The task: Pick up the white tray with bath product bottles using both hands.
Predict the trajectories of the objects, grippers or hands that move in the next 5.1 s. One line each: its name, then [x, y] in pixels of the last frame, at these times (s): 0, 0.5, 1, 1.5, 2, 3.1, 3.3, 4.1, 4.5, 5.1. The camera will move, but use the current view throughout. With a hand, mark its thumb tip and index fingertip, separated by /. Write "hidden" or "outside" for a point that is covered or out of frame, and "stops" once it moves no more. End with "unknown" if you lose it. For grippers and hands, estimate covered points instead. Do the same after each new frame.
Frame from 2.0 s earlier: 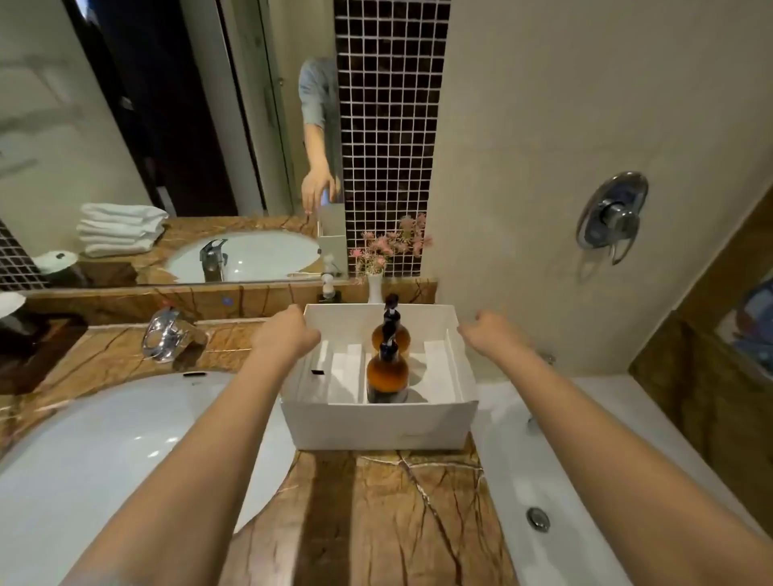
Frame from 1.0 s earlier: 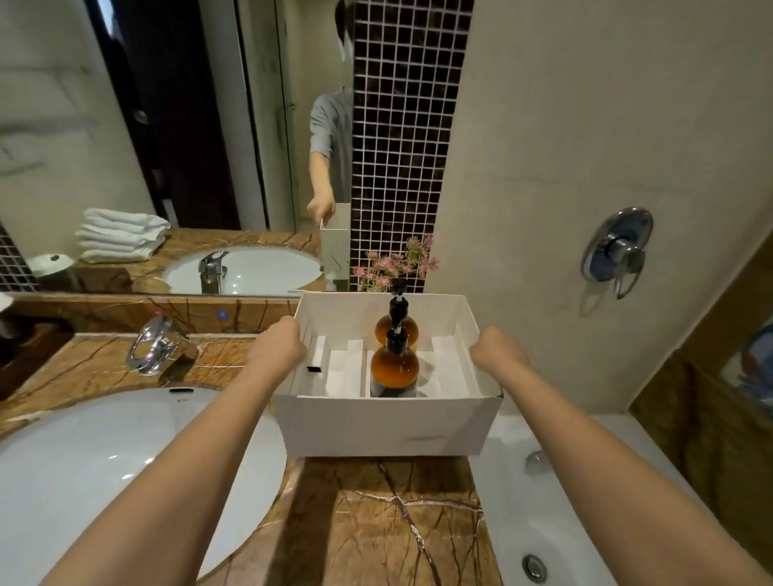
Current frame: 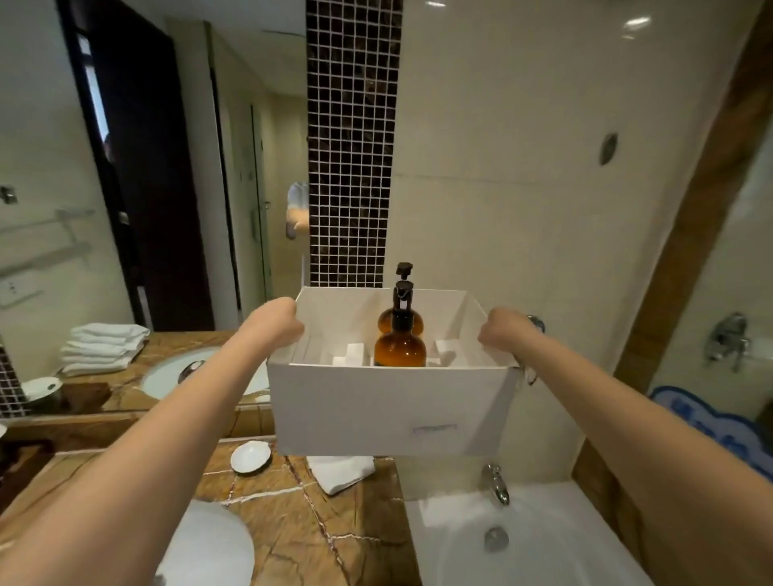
white cardboard tray: [393, 370] [506, 376] outside hidden hidden hidden hidden hidden hidden hidden
amber pump bottle with yellow label: [400, 324] [529, 327] outside hidden hidden hidden hidden hidden hidden hidden
amber pump bottle with black label: [400, 353] [520, 359] outside hidden hidden hidden hidden hidden hidden hidden
left hand: [290, 322]/[292, 322] [412, 302]/[415, 297] [642, 362]/[644, 362] unknown
right hand: [487, 334]/[488, 338] [644, 362]/[650, 366] outside unknown

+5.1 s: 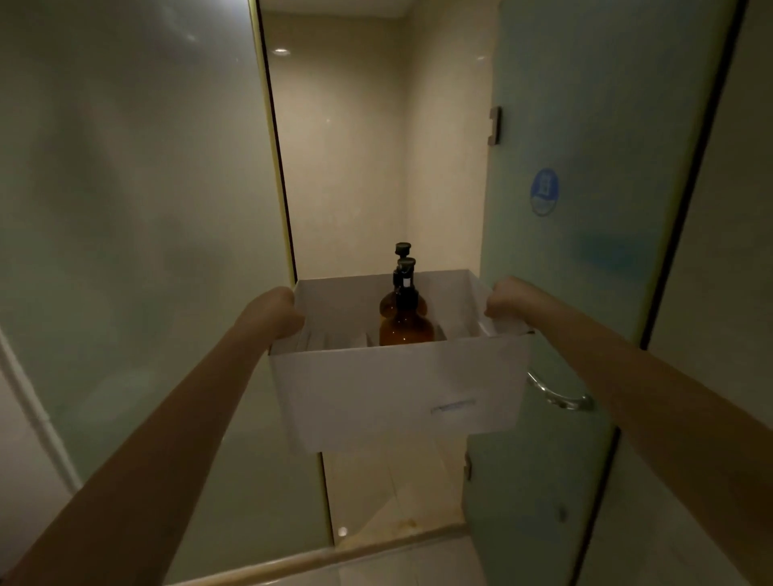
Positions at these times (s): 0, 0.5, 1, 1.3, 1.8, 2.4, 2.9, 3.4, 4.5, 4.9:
white cardboard tray: [397, 356] [388, 299] [388, 277] [387, 263] [383, 257] [350, 251] [306, 241] [271, 247] [237, 289] [238, 325]
amber pump bottle with yellow label: [403, 306] [393, 266] [393, 251] [393, 242] [386, 239] [349, 237] [300, 228] [256, 238] [221, 285] [226, 323]
amber pump bottle with black label: [407, 332] [395, 287] [395, 270] [394, 258] [386, 253] [351, 248] [305, 238] [267, 245] [236, 292] [241, 329]
left hand: [291, 317]/[288, 317] [317, 274]/[317, 274] [336, 255]/[336, 257] [340, 243]/[340, 243] [343, 241]/[343, 241] [312, 240]/[313, 240] [268, 235]/[267, 236] [237, 249]/[237, 250] [218, 304]/[214, 306] [225, 344]/[222, 347]
right hand: [488, 311]/[495, 306] [453, 271]/[458, 271] [439, 256]/[444, 258] [434, 246]/[437, 250] [420, 241]/[421, 243] [377, 237]/[378, 238] [325, 226]/[325, 228] [274, 234]/[273, 237] [231, 280]/[230, 284] [236, 315]/[237, 319]

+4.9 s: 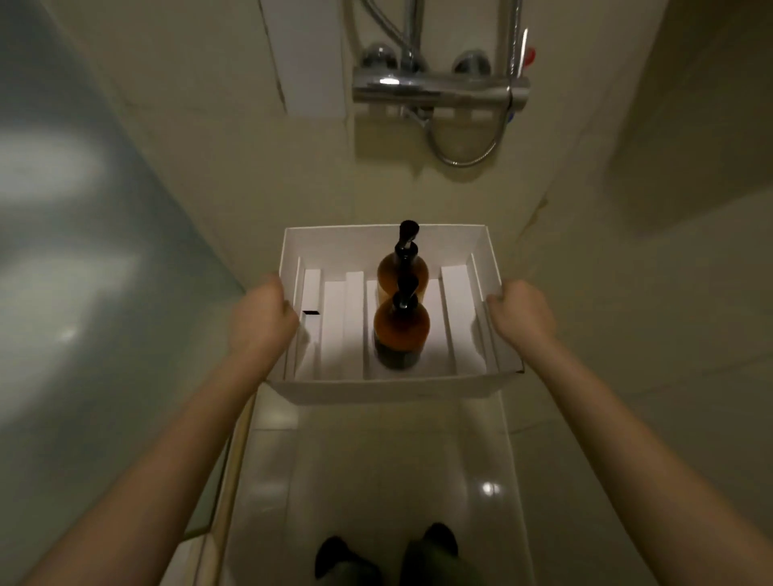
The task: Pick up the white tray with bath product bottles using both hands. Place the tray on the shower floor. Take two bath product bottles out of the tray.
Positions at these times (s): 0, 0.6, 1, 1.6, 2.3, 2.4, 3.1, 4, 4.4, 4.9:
white cardboard tray: [391, 314] [383, 375] [385, 390] [380, 403] stops
amber pump bottle with yellow label: [402, 277] [389, 355] [390, 376] [385, 390] [385, 392] [385, 392] [380, 396] [377, 396] [361, 382] [358, 368]
amber pump bottle with black label: [401, 329] [388, 384] [389, 399] [383, 412] [383, 413] [382, 412] [392, 419] [395, 413] [403, 384] [405, 368]
left hand: [276, 302]/[275, 296] [319, 374]/[317, 366] [334, 387]/[332, 380] [335, 401]/[334, 395] [366, 396]/[361, 380] [383, 396]/[375, 378] [385, 398]/[380, 386] [383, 405]/[373, 387] [365, 390]/[356, 364] [362, 375]/[352, 347]
right hand: [498, 294]/[499, 300] [444, 363]/[447, 367] [434, 385]/[438, 389] [421, 399]/[424, 406] [380, 418]/[387, 397] [373, 422]/[383, 399] [385, 425]/[387, 407] [388, 425]/[392, 403] [399, 395]/[404, 367] [402, 379]/[407, 352]

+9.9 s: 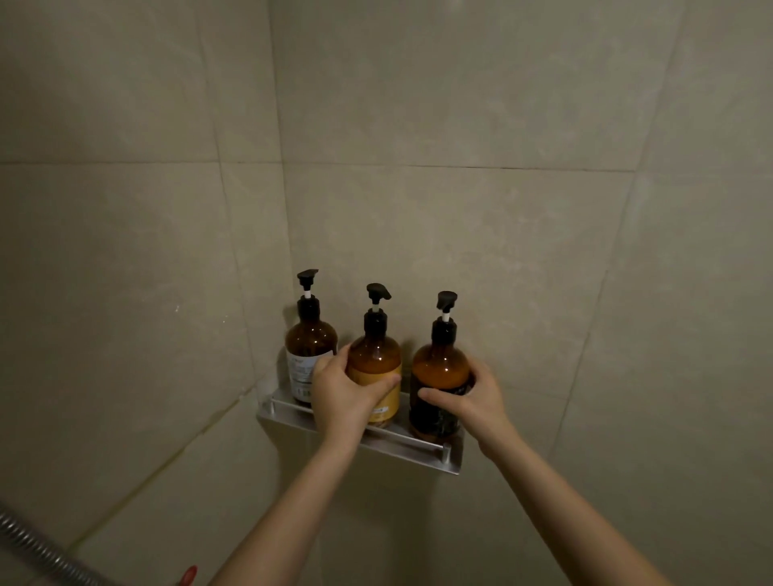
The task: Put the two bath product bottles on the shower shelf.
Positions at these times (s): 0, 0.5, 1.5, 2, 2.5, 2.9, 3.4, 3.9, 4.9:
left hand: [398, 375]/[361, 346] [335, 338]/[305, 313] [330, 344]/[315, 320] [334, 347]/[317, 323] [332, 350]/[317, 320] [336, 348]/[318, 326] [324, 352]/[318, 324] [326, 345]/[314, 324] [396, 362]/[366, 327]
right hand: [415, 392]/[439, 354] [416, 392]/[441, 351] [429, 369]/[442, 338] [421, 368]/[443, 339] [423, 369]/[453, 326] [423, 366]/[440, 333] [445, 374]/[435, 338] [446, 371]/[438, 335] [435, 373]/[441, 337]

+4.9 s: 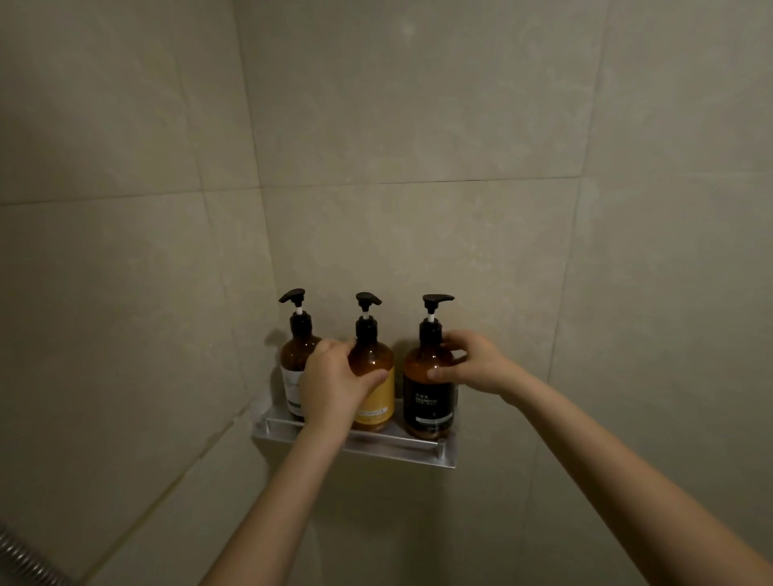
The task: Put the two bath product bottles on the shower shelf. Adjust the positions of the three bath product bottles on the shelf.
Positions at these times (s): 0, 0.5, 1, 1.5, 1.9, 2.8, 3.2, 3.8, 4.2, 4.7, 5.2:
left hand: [387, 367]/[354, 337] [374, 356]/[358, 337] [373, 357]/[357, 334] [434, 358]/[417, 325] [431, 365]/[413, 336] [430, 367]/[414, 338] [427, 367]/[413, 337] [364, 348]/[339, 320] [367, 356]/[354, 335] [366, 357]/[351, 335] [304, 342]/[297, 326]
right hand: [424, 373]/[426, 339] [427, 372]/[428, 338] [420, 373]/[436, 334] [430, 276]/[427, 271] [420, 294]/[427, 290] [419, 300]/[426, 298] [419, 299]/[427, 301] [359, 280]/[347, 275] [355, 293]/[363, 289] [346, 293]/[369, 289] [305, 270]/[315, 274]

